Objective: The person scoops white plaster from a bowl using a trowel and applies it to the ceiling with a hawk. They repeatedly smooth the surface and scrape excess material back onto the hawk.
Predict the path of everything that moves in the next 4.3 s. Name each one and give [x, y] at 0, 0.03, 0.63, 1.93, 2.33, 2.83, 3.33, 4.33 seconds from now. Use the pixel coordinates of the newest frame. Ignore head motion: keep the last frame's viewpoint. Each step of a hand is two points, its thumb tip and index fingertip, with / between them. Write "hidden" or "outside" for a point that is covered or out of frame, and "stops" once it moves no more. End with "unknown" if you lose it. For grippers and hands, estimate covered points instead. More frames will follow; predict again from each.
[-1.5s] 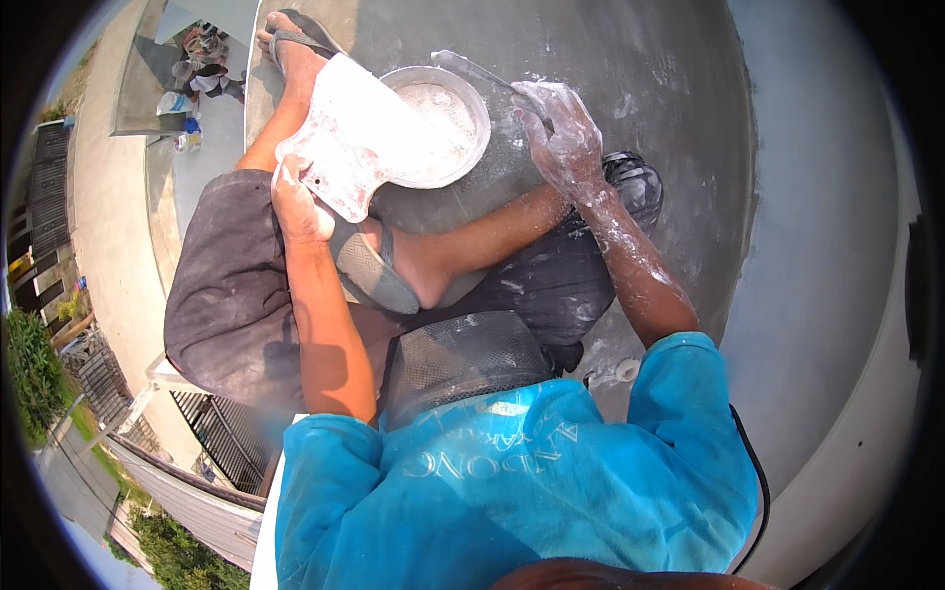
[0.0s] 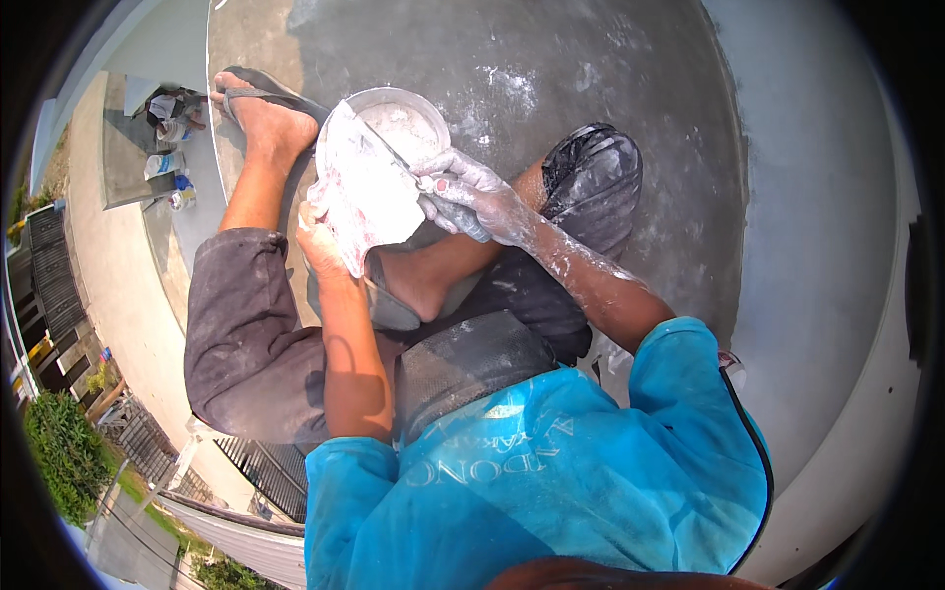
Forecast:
wide red plastic scraper (hawk): [365, 189] [367, 189] [347, 190] [297, 199] [306, 190] [306, 171] [304, 179] [251, 126]
narrow metal putty knife: [418, 177] [421, 180] [463, 212] [448, 96] [454, 101] outside [676, 75] [707, 91]
round bowl of white plaster: [387, 143] [387, 143] [387, 143] [389, 143] [379, 138] outside outside outside
left hand: [319, 203]/[332, 170] [319, 202]/[332, 169] [299, 204]/[305, 190] [273, 226]/[281, 190] [288, 207]/[293, 172] [276, 156]/[287, 129] [275, 194]/[274, 163] [240, 149]/[252, 136]
right hand: [436, 177]/[414, 169] [443, 183]/[421, 174] [497, 232]/[484, 211] [443, 147]/[466, 127] [444, 136]/[455, 122] [461, 6]/[483, 6] [658, 104]/[675, 97] [683, 106]/[694, 112]

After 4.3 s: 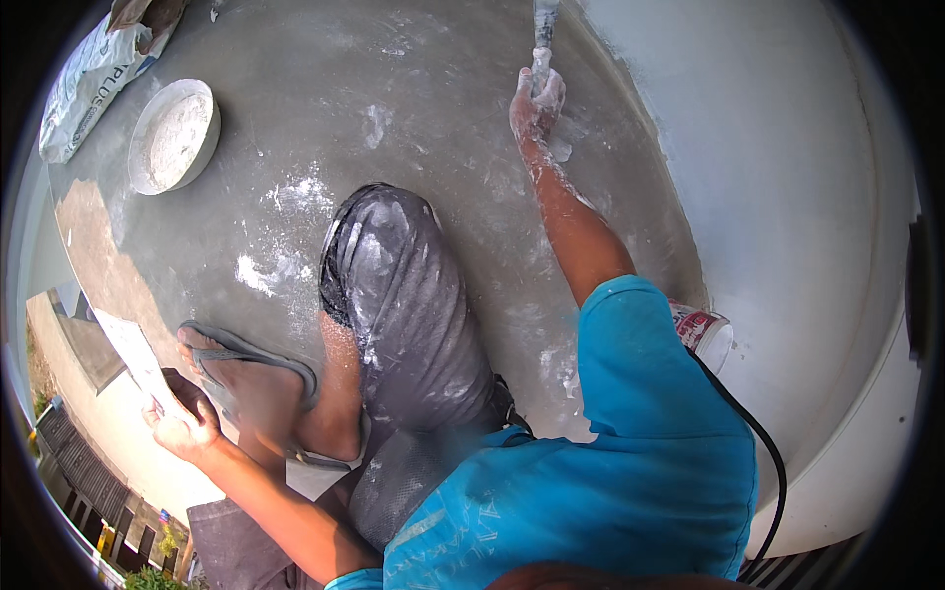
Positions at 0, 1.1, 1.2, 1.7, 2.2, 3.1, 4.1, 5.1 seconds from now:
wide red plastic scraper (hawk): [140, 366] [215, 55] [251, 62] [346, 42] [368, 25] [365, 21] [360, 22] [349, 40]
narrow metal putty knife: [543, 41] [528, 83] [523, 77] outside outside outside hidden outside
left hand: [146, 389]/[147, 373] [178, 100]/[181, 106] [222, 99]/[216, 105] [344, 79]/[332, 64] [380, 65]/[370, 45] [380, 54]/[362, 36] [382, 50]/[361, 37] [354, 64]/[328, 62]
right hand: [522, 77]/[541, 75] [534, 109]/[549, 96] [532, 102]/[548, 92] outside outside outside unknown

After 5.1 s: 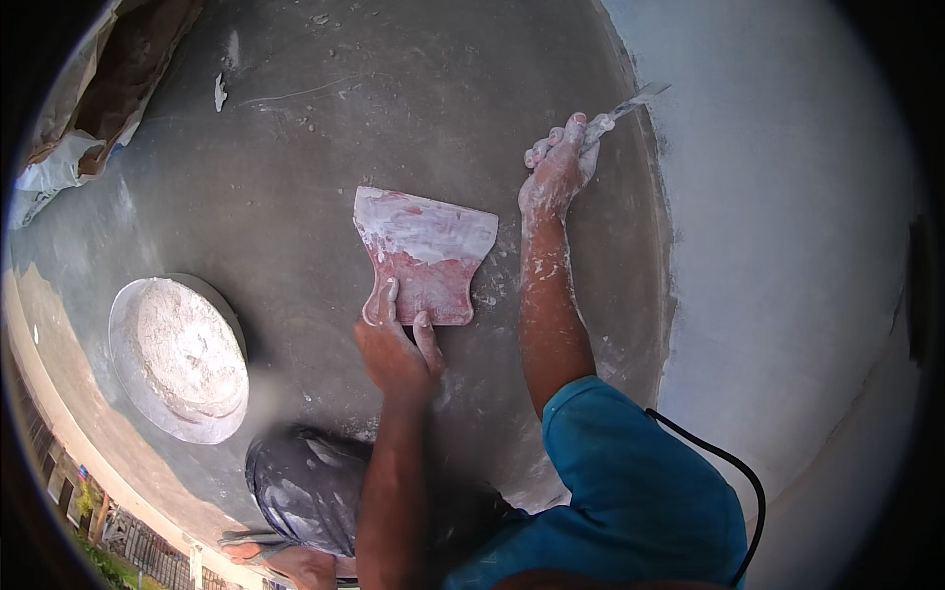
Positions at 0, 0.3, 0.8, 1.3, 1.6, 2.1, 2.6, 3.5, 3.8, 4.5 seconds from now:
wide red plastic scraper (hawk): [422, 255] [412, 266] [396, 287] [406, 269] [399, 280] [503, 382] [528, 445] [465, 287] [479, 136] [505, 136]
narrow metal putty knife: [610, 118] [546, 96] [499, 90] [525, 160] [507, 178] [498, 196] [563, 553] [465, 589] [320, 455] [353, 413]
round bowl of white plaster: [179, 357] [179, 357] [179, 357] [179, 357] [179, 357] [179, 357] [179, 357] [179, 357] [236, 353] [299, 301]
left hand: [426, 312]/[388, 281] [417, 325]/[367, 292] [392, 333]/[344, 302] [421, 337]/[395, 314] [415, 349]/[398, 314] [521, 427]/[500, 427] [560, 534]/[489, 503] [461, 578]/[422, 563] [307, 414]/[283, 441] [370, 370]/[350, 378]
right hand: [580, 114]/[576, 118] [515, 85]/[533, 84] [493, 110]/[490, 94] [555, 196]/[517, 184] [526, 210]/[495, 195] [518, 238]/[487, 232] [568, 486]/[551, 495] [485, 307]/[439, 281] [519, 144]/[480, 122] [531, 146]/[492, 122]

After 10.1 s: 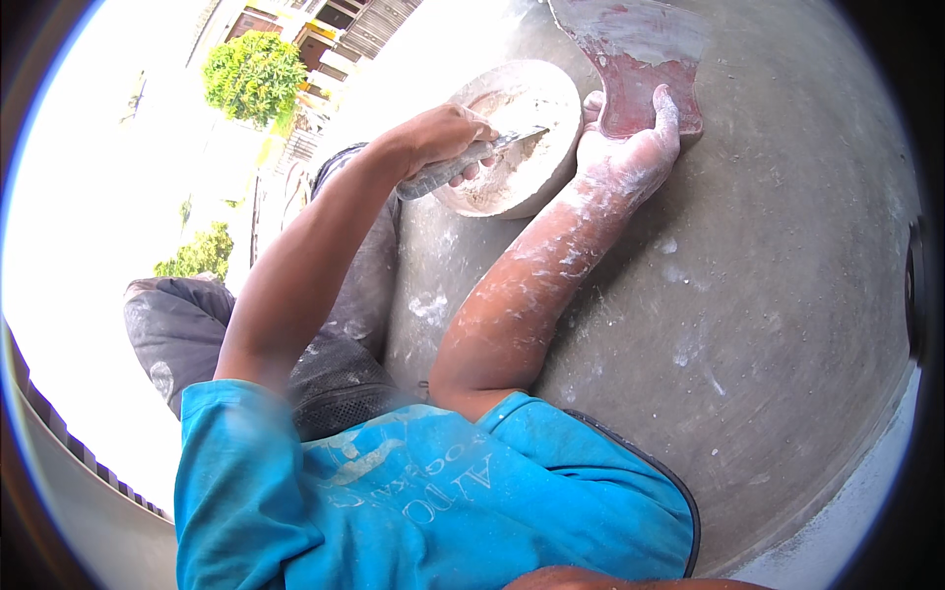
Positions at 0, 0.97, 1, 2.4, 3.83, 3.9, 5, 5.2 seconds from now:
wide red plastic scraper (hawk): [638, 56] [663, 73] [663, 75] [640, 57] [283, 19] [264, 23] outside [430, 21]
narrow metal putty knife: [472, 155] [440, 157] [437, 148] [482, 143] [191, 46] hidden hidden hidden
left hand: [492, 131]/[494, 151] [446, 137]/[445, 143] [440, 130]/[440, 137] [496, 121]/[501, 139] [216, 38]/[199, 37] [216, 34]/[197, 28] outside [274, 2]/outside
right hand: [665, 94]/[650, 86] [690, 105]/[685, 101] [688, 104]/[685, 100] [666, 89]/[661, 86] [327, 27]/outside [307, 31]/outside outside outside

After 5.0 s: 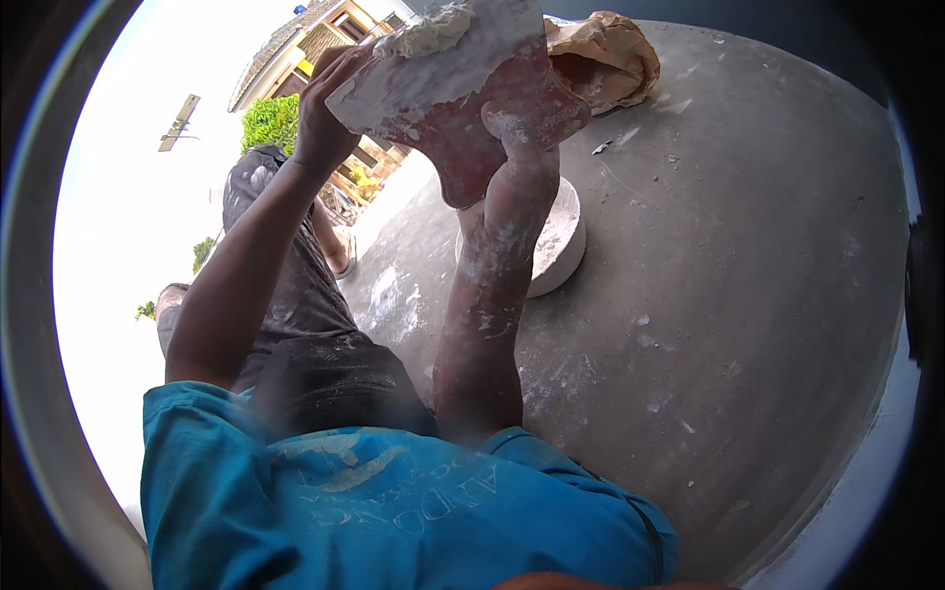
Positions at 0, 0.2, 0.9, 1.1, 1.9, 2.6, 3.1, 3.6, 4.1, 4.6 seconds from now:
wide red plastic scraper (hawk): [461, 91] [474, 132] [333, 134] [328, 132] [300, 179] [371, 116] outside hidden outside hidden
narrow metal putty knife: hidden hidden hidden hidden [244, 183] [230, 185] [199, 308] [215, 321] [212, 301] [208, 310]
left hand: [377, 87]/[382, 45] [355, 84]/[364, 54] [275, 161]/[270, 127] [276, 158]/[269, 129] [229, 180]/[255, 179] [221, 189]/[232, 218] [179, 264]/[191, 287] [192, 279]/[203, 300] [193, 283]/[208, 295] [194, 294]/[203, 297]
right hand: [490, 113]/[508, 75] [486, 113]/[482, 79] [353, 145]/[366, 105] [349, 133]/[362, 102] [330, 163]/[321, 166] [364, 168]/[412, 122] [214, 10]/outside unknown

